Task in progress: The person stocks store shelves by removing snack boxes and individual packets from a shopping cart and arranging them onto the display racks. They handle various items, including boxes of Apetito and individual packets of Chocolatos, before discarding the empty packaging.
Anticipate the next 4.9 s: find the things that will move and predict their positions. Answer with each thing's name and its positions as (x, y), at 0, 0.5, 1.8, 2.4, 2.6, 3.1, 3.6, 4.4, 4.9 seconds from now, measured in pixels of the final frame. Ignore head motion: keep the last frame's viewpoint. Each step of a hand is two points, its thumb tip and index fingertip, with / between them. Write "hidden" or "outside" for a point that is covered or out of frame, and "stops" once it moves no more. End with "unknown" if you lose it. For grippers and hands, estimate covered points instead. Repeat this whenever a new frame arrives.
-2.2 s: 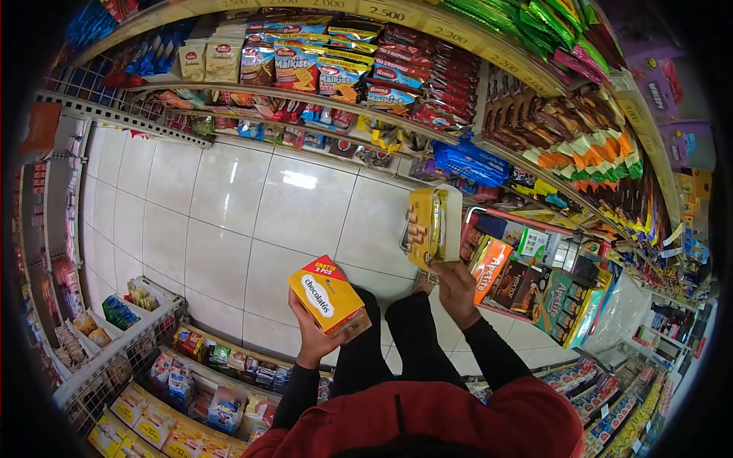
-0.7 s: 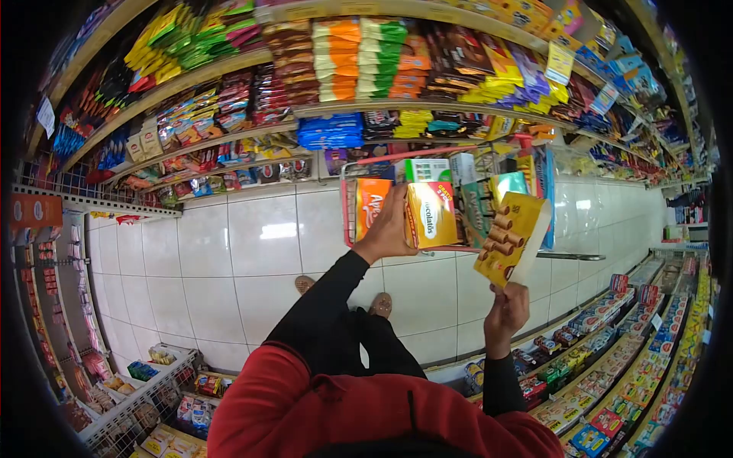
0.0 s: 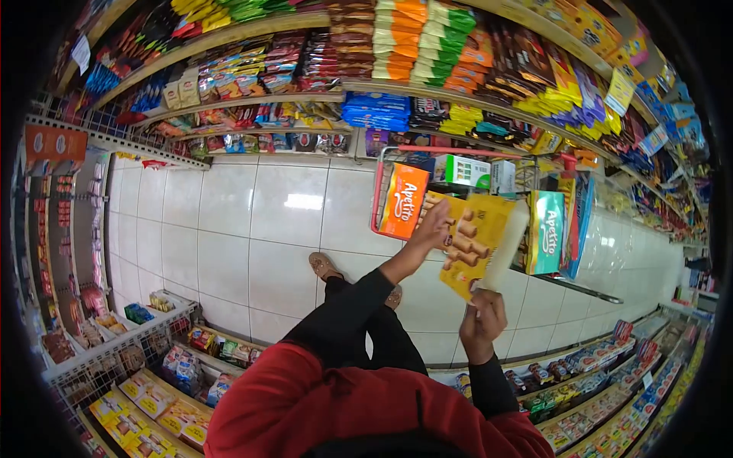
open yellow wafer carton with white interior: (482, 246) (287, 220) (193, 226) (176, 206) (179, 196) (209, 181) (270, 183) (280, 140) (286, 121)
small bunch of gold wafer packets: hidden (266, 205) (163, 207) (99, 172) (87, 171) (142, 164) (232, 177) (268, 141) (262, 128)
left hand: (447, 247)/(448, 204) (264, 227)/(287, 211) (185, 244)/(202, 236) (156, 223)/(182, 195) (159, 215)/(187, 185) (192, 196)/(216, 174) (256, 196)/(282, 193) (272, 130)/(276, 119) (277, 123)/(280, 114)
right hand: (472, 299)/(470, 295) (302, 234)/(288, 215) (187, 231)/(192, 214) (148, 197)/(150, 174) (143, 197)/(142, 167) (190, 208)/(182, 172) (259, 216)/(256, 192) (278, 165)/(277, 150) (280, 147)/(280, 134)

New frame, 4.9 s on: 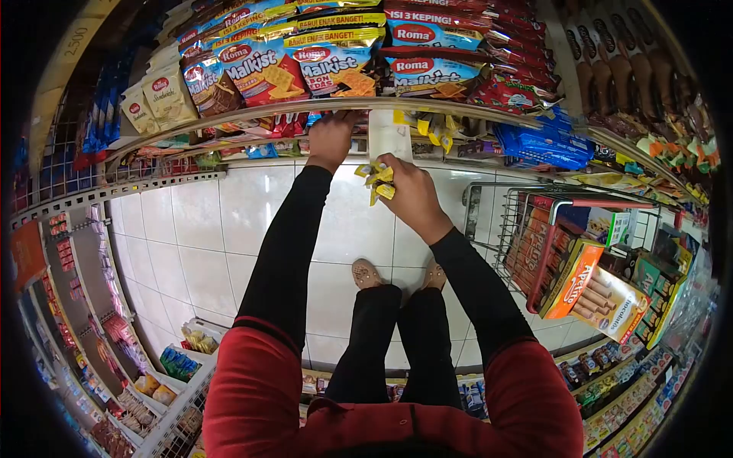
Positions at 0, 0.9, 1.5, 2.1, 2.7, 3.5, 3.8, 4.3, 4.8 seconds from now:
open yellow wafer carton with white interior: (389, 137) (374, 125) (382, 128) hidden hidden hidden hidden hidden hidden
small bunch of gold wafer packets: (376, 179) (362, 131) (381, 122) (397, 125) stops
yellow display box full of Chocolatos sticks: (436, 128) (436, 128) (436, 128) (436, 128) (445, 129) (467, 142) (485, 163) (487, 155) (474, 151)
left hand: (351, 127)/(356, 113) (362, 142)/(353, 116) (372, 126)/(374, 109) (371, 132)/(378, 114) (425, 163)/(445, 135) (422, 161)/(425, 148) (424, 167)/(433, 144) (431, 171)/(435, 152) (438, 141)/(455, 141)
right hand: (382, 187)/(382, 164) (384, 135)/(382, 108) (396, 128)/(397, 110) (435, 157)/(449, 142) (459, 139)/(458, 135) (455, 176)/(458, 176) (476, 209)/(476, 206) (471, 185)/(471, 183) (481, 193)/(480, 184)

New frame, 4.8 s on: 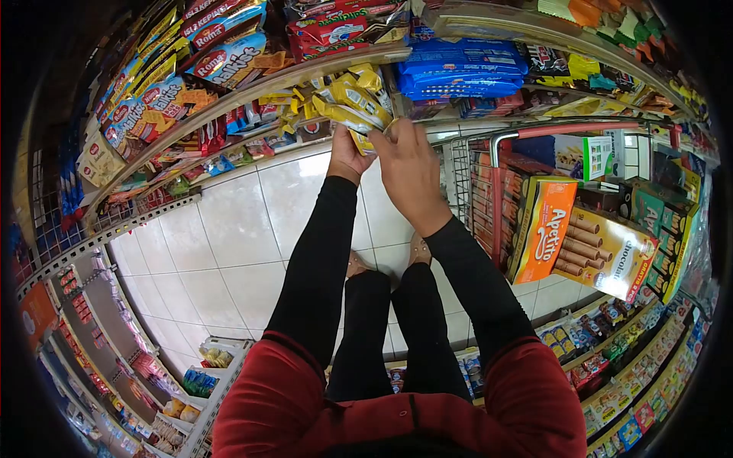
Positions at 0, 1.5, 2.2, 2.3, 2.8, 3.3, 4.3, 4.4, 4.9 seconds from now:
yellow and red Chocolatos box: (605, 253) (605, 253) (605, 253) (605, 253) (602, 242) (609, 250) (664, 186) (677, 191) (667, 184)
yellow display box full of Chocolatos sticks: (357, 108) (372, 283) outside outside hidden outside outside outside hidden
left hand: (346, 110)/(369, 105) (351, 244)/(388, 234) outside outside outside/(602, 417) outside/(596, 406) outside/(499, 446) outside/(532, 442) outside/(616, 381)
right hand: (385, 152)/(380, 142) (407, 371)/(404, 371) unknown

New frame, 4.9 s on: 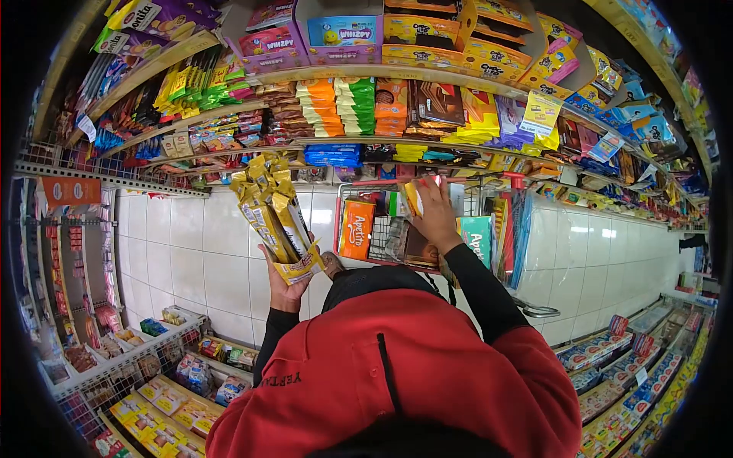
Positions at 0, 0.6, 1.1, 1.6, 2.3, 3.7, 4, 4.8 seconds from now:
yellow and red Chocolatos box: (419, 197) (422, 192) (422, 196) (417, 203) (419, 207) (428, 210) (427, 210) (420, 214)
yellow display box full of Chocolatos sticks: (278, 222) (279, 233) (276, 244) (251, 232) (261, 229) (309, 226) (326, 226) (349, 230)
left hand: (259, 244)/(304, 233) (259, 258)/(303, 243) (256, 269)/(297, 251) (228, 254)/(262, 238) (234, 252)/(269, 237) (276, 244)/(314, 232) (283, 241)/(321, 232) (310, 232)/(343, 228)
right hand: (418, 216)/(414, 183) (415, 210)/(411, 197) (416, 212)/(414, 205) (422, 216)/(421, 206) (420, 214)/(430, 184) (444, 209)/(445, 210) (448, 208)/(447, 210) (506, 244)/(504, 238)

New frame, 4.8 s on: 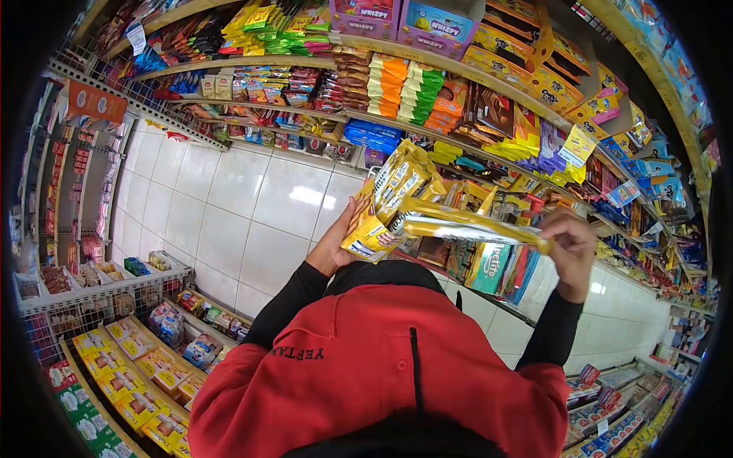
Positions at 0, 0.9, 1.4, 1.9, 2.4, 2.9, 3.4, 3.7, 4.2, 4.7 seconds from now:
yellow display box full of Chocolatos sticks: (387, 204) (396, 210) (397, 194) (375, 186) (380, 190) (379, 198) (381, 196) (381, 198) (385, 201) (387, 208)
gold Chocolatos stick packets: (472, 226) (415, 220) (417, 205) (394, 192) (400, 195) (399, 201) (400, 199) (400, 200) hidden hidden
gold Chocolatos stick packets: hidden hidden hidden hidden hidden hidden (486, 201) (512, 203) (461, 208) (401, 221)
left hand: (349, 196)/(380, 202) (362, 200)/(386, 199) (350, 190)/(383, 189) (329, 189)/(361, 187) (334, 191)/(367, 191) (333, 197)/(366, 196) (334, 196)/(367, 197) (335, 197)/(370, 198) (349, 200)/(385, 205) (351, 201)/(390, 206)
right hand: (543, 240)/(544, 233) (444, 198)/(438, 191) (472, 159)/(461, 144) (461, 208)/(470, 204) (461, 206)/(470, 193) (468, 202)/(467, 204) (503, 199)/(501, 192) (546, 210)/(546, 199) (530, 212)/(527, 200) (449, 203)/(434, 202)

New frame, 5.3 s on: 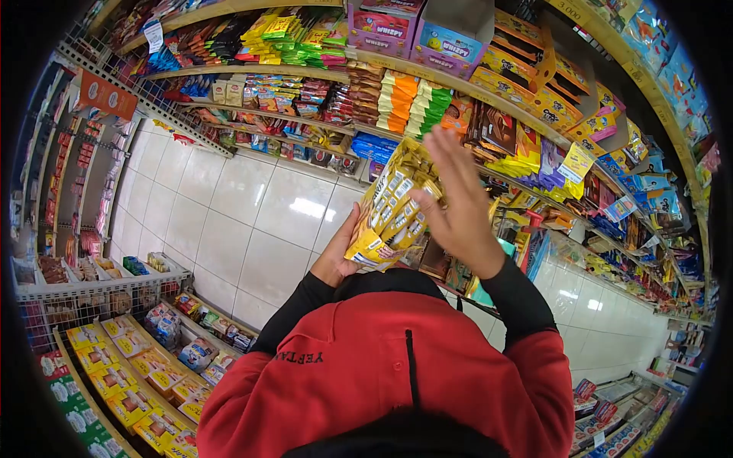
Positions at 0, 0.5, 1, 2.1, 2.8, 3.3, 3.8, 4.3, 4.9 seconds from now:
yellow display box full of Chocolatos sticks: (395, 208) (394, 216) (368, 199) (373, 206) (383, 201) (396, 211) (388, 215) (336, 220) (222, 226)
gold Chocolatos stick packets: hidden hidden hidden hidden (522, 208) (467, 206) (434, 258) hidden hidden
left hand: (356, 204)/(389, 206) (361, 207)/(396, 209) (328, 204)/(361, 203) (330, 210)/(365, 212) (341, 202)/(376, 204) (360, 207)/(395, 211) (338, 222)/(381, 216) (287, 250)/(332, 224) (189, 293)/(174, 246)
right hand: (411, 195)/(418, 152) (406, 199)/(404, 167) (474, 209)/(474, 210) (482, 215)/(479, 210) (551, 218)/(550, 203) (535, 227)/(532, 225) (502, 255)/(489, 254) (343, 296)/(323, 287) (237, 290)/(247, 236)

